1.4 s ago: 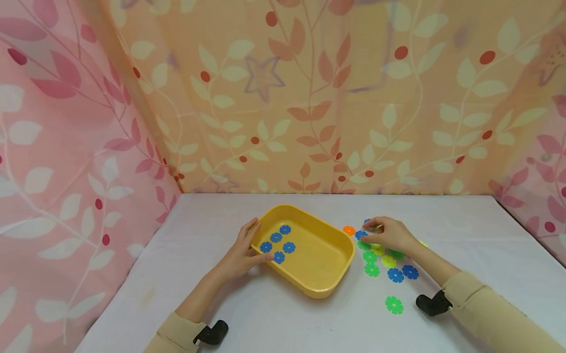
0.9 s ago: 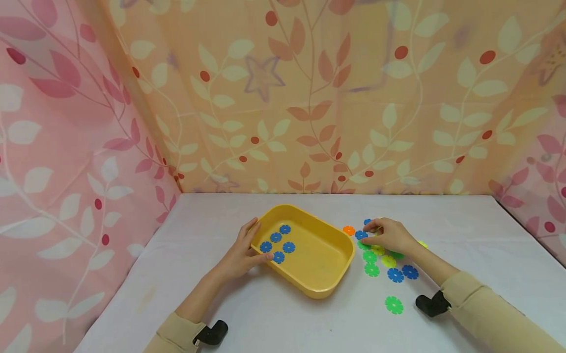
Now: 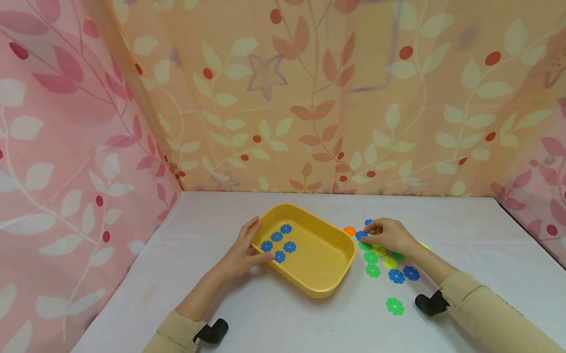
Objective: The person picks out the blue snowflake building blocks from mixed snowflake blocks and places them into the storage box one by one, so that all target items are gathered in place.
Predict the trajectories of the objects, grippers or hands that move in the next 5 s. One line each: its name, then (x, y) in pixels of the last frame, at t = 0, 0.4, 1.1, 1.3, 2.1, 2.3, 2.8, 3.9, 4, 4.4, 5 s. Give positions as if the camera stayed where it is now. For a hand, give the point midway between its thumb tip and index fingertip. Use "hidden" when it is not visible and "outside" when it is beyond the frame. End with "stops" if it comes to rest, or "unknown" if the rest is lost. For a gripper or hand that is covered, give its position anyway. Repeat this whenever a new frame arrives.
blue snowflake block: (362, 236) (362, 236) (311, 230) (300, 241) (304, 243) (303, 242) stops
right hand: (363, 238) (363, 237) (314, 234) (303, 243) (304, 245) (304, 244) (300, 242) (372, 226) (380, 233) (396, 268) (399, 279)

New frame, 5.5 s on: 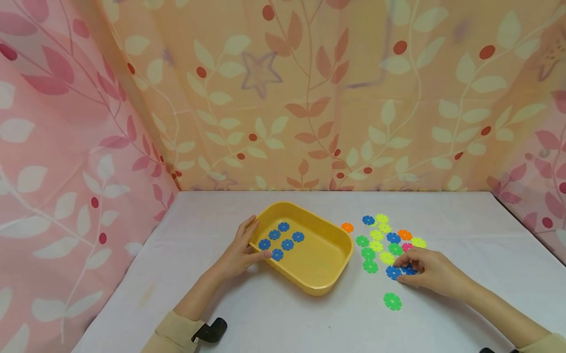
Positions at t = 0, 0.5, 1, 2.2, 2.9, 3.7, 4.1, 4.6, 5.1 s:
blue snowflake block: (394, 273) (393, 272) (384, 260) (292, 266) stops
right hand: (396, 275) (397, 275) (388, 264) (293, 267) (295, 269) (319, 223) (366, 216) (380, 220) (369, 222)

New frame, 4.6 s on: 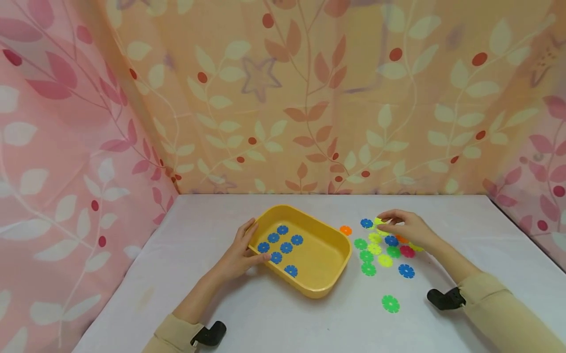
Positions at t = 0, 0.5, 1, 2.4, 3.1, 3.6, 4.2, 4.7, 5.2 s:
blue snowflake block: (367, 224) (367, 223) (366, 223) (301, 253) (301, 258) stops
right hand: (378, 223) (367, 225) (367, 224) (301, 255) (299, 261) (299, 259) (330, 221) (377, 227) (395, 237)

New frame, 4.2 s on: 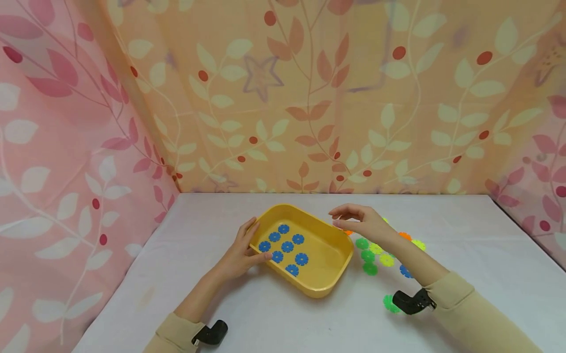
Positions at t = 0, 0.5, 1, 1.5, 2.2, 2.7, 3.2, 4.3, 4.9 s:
blue snowflake block: (393, 240) (393, 240) (393, 240) (393, 240) (392, 238) (383, 232) (323, 237) (313, 253) (311, 250)
right hand: (332, 220) (379, 226) (396, 236) (393, 242) (393, 240) (385, 229) (326, 234) (314, 250) (311, 253)

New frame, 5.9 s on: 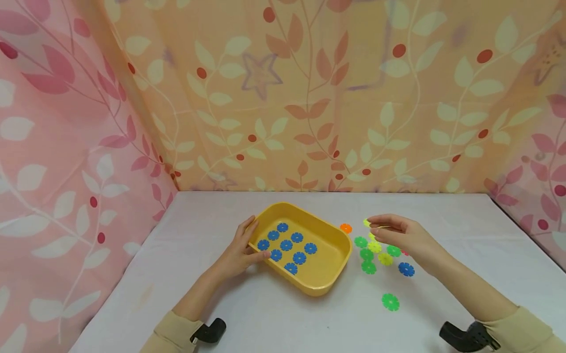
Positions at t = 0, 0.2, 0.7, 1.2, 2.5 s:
blue snowflake block: (406, 269) (406, 269) (406, 269) (407, 268) (311, 267)
right hand: (370, 227) (390, 239) (407, 263) (407, 271) (311, 264)

